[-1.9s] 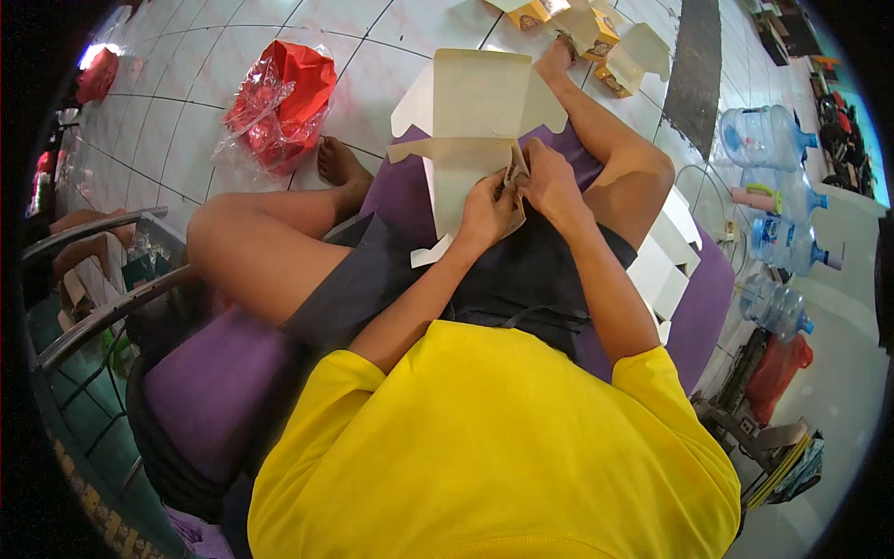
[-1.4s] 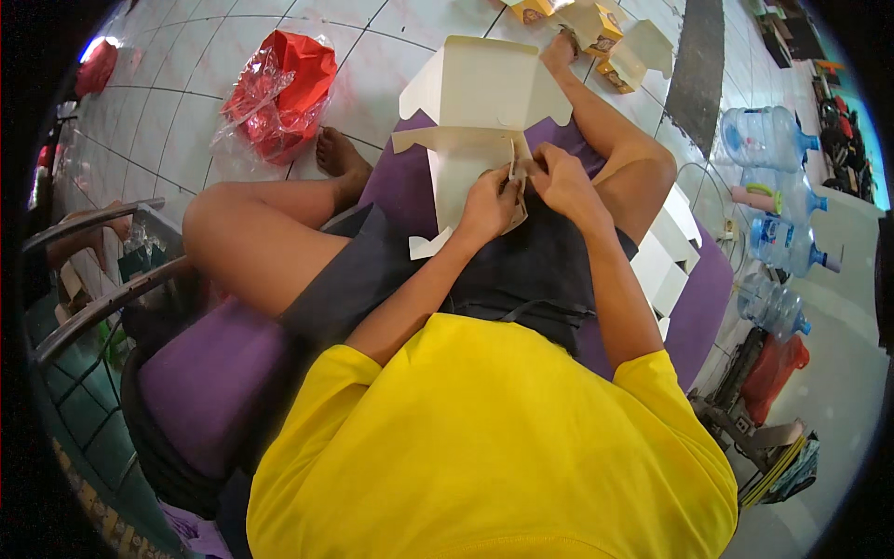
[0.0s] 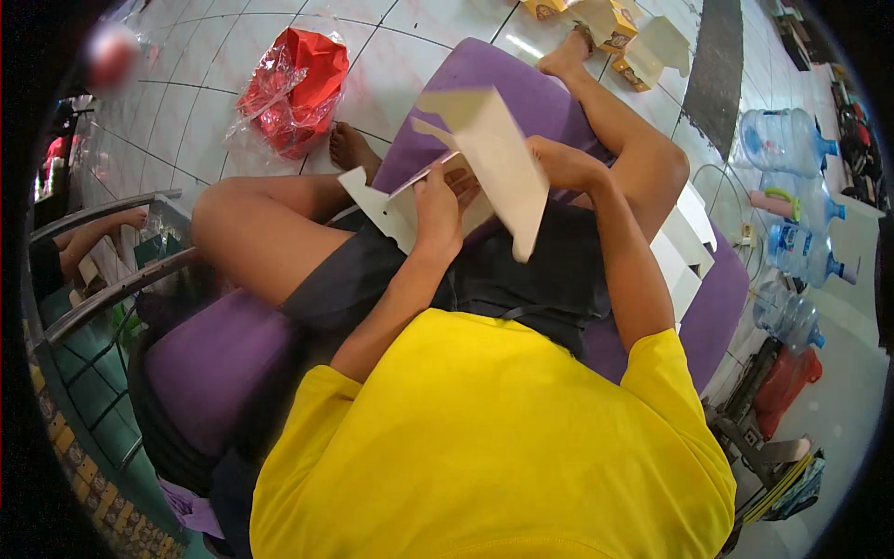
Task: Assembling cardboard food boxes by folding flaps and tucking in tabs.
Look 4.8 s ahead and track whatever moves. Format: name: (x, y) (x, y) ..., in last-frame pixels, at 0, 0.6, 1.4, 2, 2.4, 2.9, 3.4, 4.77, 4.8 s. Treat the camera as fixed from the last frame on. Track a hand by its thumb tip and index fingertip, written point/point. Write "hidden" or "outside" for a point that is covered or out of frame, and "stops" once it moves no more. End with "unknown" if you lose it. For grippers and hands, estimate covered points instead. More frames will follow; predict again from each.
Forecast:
yellow and white cardboard food box: (468, 175) (498, 202) (494, 178) (476, 222) (475, 229) (486, 219) (472, 184) (475, 216) (470, 215)
left hand: (445, 161)/(465, 165) (456, 168)/(456, 153) (498, 119)/(509, 116) (493, 165)/(489, 168) (500, 173)/(500, 174) (523, 176)/(523, 181) (503, 172)/(503, 163) (531, 261)/(527, 267) (526, 245)/(522, 249)
right hand: (509, 177)/(494, 166) (499, 136)/(499, 132) (517, 168)/(522, 153) (516, 192)/(524, 197) (517, 192)/(525, 199) (539, 188)/(542, 188) (510, 156)/(520, 161) (522, 180)/(515, 167) (519, 175)/(514, 163)

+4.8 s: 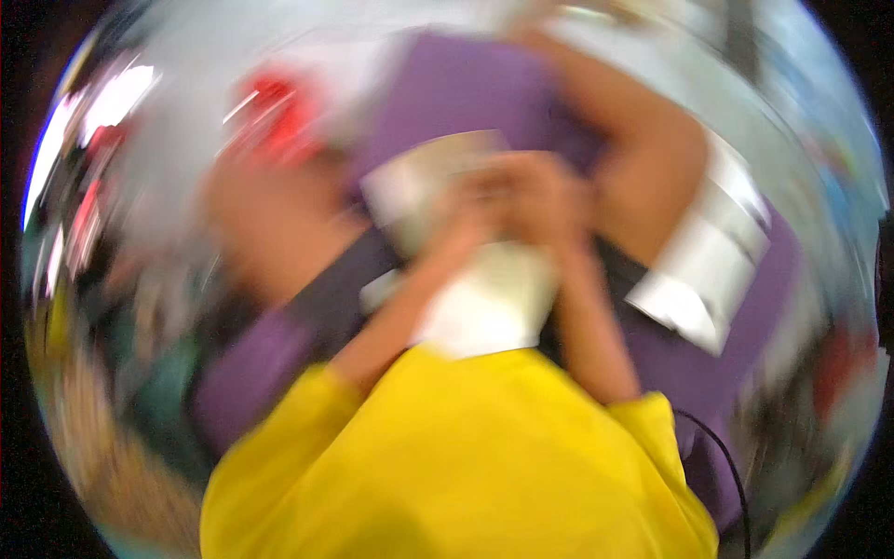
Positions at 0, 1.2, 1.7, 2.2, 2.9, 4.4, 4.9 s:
yellow and white cardboard food box: (468, 238) (493, 264) (457, 250) outside outside hidden hidden
yellow and white cardboard food box: (705, 259) (705, 259) (705, 259) (705, 259) (724, 248) (478, 160) (464, 162)
left hand: (537, 265)/(538, 266) (546, 218)/(549, 192) (409, 172)/(400, 151) (310, 119)/(323, 106) (515, 138)/(520, 127) (451, 151)/(416, 137) (466, 226)/(462, 203)
right hand: (529, 181)/(524, 166) (556, 210)/(569, 186) (546, 176)/(543, 139) outside/(742, 14) (745, 290)/(769, 295) (496, 215)/(505, 174) (505, 202)/(516, 170)

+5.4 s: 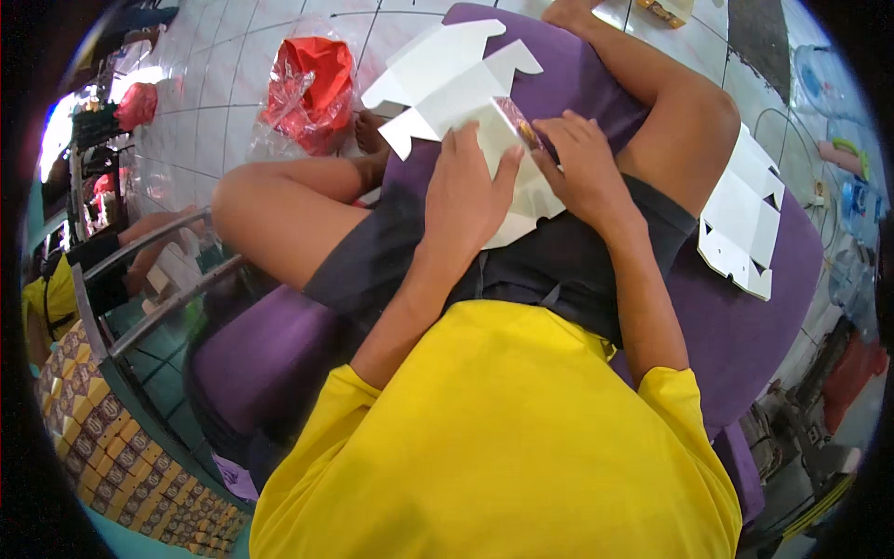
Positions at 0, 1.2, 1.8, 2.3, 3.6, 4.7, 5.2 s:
yellow and white cardboard food box: (472, 123) (455, 128) (460, 119) (460, 123) (467, 120) (476, 124) (534, 163)
left hand: (521, 150)/(483, 134) (481, 107)/(486, 95) (517, 121)/(519, 128) (526, 144)/(526, 146) (543, 146)/(538, 133) (546, 144)/(539, 135) (499, 211)/(519, 193)
right hand: (537, 162)/(540, 131) (547, 170)/(543, 151) (538, 160)/(540, 147) (533, 72)/(546, 52) (530, 63)/(543, 60) (552, 148)/(544, 141) (551, 110)/(534, 114)

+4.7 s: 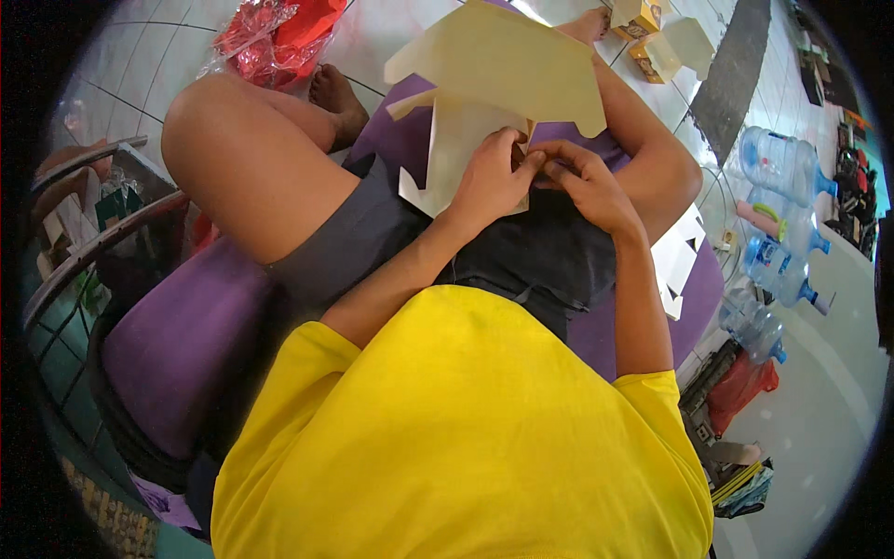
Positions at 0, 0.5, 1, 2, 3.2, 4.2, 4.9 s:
yellow and white cardboard food box: (482, 119) (523, 171) (519, 202) (528, 188) (506, 164) (527, 157) (541, 159)
left hand: (542, 159)/(532, 147) (480, 208)/(500, 195) (482, 124)/(491, 121) (526, 118)/(526, 100) (534, 119)/(541, 115) (554, 124)/(547, 115) (564, 132)/(560, 123)
right hand: (546, 163)/(536, 154) (559, 132)/(536, 127) (547, 186)/(534, 163) (569, 171)/(559, 159) (553, 146)/(562, 144) (564, 87)/(568, 82) (576, 103)/(578, 98)

